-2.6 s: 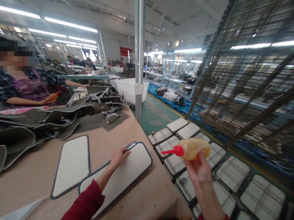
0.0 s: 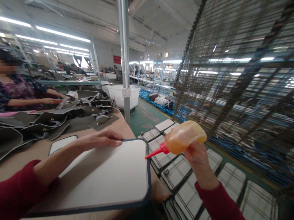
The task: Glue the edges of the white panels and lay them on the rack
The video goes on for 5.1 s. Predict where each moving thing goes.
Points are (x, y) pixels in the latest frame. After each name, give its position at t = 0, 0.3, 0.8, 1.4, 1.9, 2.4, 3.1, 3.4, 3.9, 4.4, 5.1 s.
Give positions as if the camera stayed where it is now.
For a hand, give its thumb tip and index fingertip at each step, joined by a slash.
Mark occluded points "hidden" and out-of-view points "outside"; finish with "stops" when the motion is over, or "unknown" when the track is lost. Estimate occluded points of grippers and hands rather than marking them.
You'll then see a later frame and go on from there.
glue squeeze bottle with red nozzle: (183, 137) (182, 139) (181, 141) (184, 141) (184, 142) (179, 139) (172, 137) (171, 138) (169, 140) (168, 143) (165, 147)
white panel with dark border: (101, 175) (99, 175) (98, 173) (96, 171) (108, 168) (114, 166) (116, 165) (117, 164) (120, 161) (122, 155) (121, 150)
left hand: (124, 145)/(124, 152) (122, 144)/(121, 150) (120, 142)/(120, 147) (117, 139)/(120, 142) (119, 139)/(121, 138) (120, 137)/(121, 137) (122, 134)/(122, 135) (122, 133)/(123, 133) (122, 131)/(122, 131) (121, 127)/(123, 125) (119, 126)/(122, 125)
right hand: (191, 139)/(188, 130) (188, 140)/(187, 126) (187, 141)/(184, 128) (191, 144)/(190, 130) (190, 144)/(195, 133) (183, 141)/(189, 131) (176, 138)/(180, 130) (175, 139)/(177, 130) (173, 140)/(175, 131) (173, 144)/(173, 133) (170, 148)/(169, 133)

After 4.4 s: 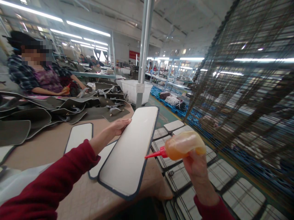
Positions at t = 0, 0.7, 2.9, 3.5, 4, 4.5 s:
glue squeeze bottle with red nozzle: (183, 145) (180, 150) (171, 156) (152, 146) (158, 147) (155, 151)
white panel with dark border: (132, 149) (131, 143) hidden (138, 132) (141, 136) (137, 141)
right hand: (189, 147)/(190, 136) (186, 152)/(185, 135) (176, 156)/(184, 150) (158, 145)/(153, 142) (163, 145)/(159, 143) (163, 148)/(158, 145)

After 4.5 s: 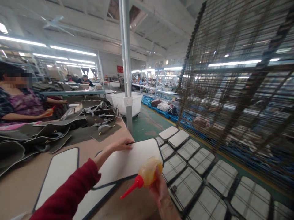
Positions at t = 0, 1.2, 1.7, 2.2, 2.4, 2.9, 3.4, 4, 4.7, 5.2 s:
glue squeeze bottle with red nozzle: (148, 172) (184, 145) (186, 153) (188, 157) (189, 159) (192, 162) (195, 164) (193, 162) (188, 158) (184, 159)
white panel with dark border: (128, 162) (104, 182) (102, 183) (99, 185) (99, 185) (98, 186) (100, 192) (112, 189) (118, 185) (119, 187)
left hand: (133, 140)/(134, 140) (115, 160)/(124, 158) unknown
right hand: (156, 166)/(151, 163) (191, 146)/(189, 139) (194, 156)/(190, 142) (197, 161)/(192, 144) (197, 163)/(192, 145) (201, 166)/(195, 143) (204, 171)/(200, 151) (199, 166)/(201, 153) (193, 161)/(197, 152) (188, 161)/(191, 152)

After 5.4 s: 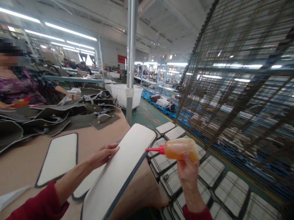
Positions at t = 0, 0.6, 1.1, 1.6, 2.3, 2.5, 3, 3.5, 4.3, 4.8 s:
glue squeeze bottle with red nozzle: (180, 150) (177, 150) (174, 152) (175, 148) (171, 155) (170, 157) (169, 160) (171, 162) (183, 135) (173, 140)
white panel with dark border: (119, 169) (123, 167) (124, 166) (125, 164) (124, 156) (124, 153) (122, 146) (124, 146) (127, 144) (126, 148)
left hand: (122, 150)/(126, 147) (125, 148)/(127, 145) (127, 143)/(127, 143) (127, 141)/(127, 142) (125, 137)/(124, 138) (124, 135)/(123, 136) (119, 133)/(118, 133) unknown
right hand: (184, 151)/(187, 143) (181, 152)/(184, 144) (177, 153)/(180, 145) (180, 149)/(181, 140) (175, 156)/(177, 146) (174, 159)/(176, 146) (175, 161)/(177, 148) (176, 164)/(180, 153) (189, 137)/(192, 130) (178, 141)/(181, 132)

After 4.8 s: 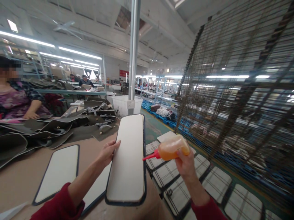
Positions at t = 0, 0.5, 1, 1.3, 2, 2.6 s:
glue squeeze bottle with red nozzle: (172, 148) (170, 137) (159, 164) (169, 140) (154, 144) (161, 143)
white panel with dark border: (128, 158) (134, 168) (131, 165) (131, 169) (125, 165) (133, 160)
left hand: (125, 142)/(122, 143) (133, 147)/(134, 144) (129, 152)/(131, 142) (129, 153)/(132, 144) (125, 150)/(129, 142) (133, 147)/(137, 141)
right hand: (177, 149)/(179, 141) (173, 136)/(178, 131) (163, 162)/(167, 151) (172, 143)/(176, 139) (156, 144)/(162, 138) (161, 145)/(166, 139)

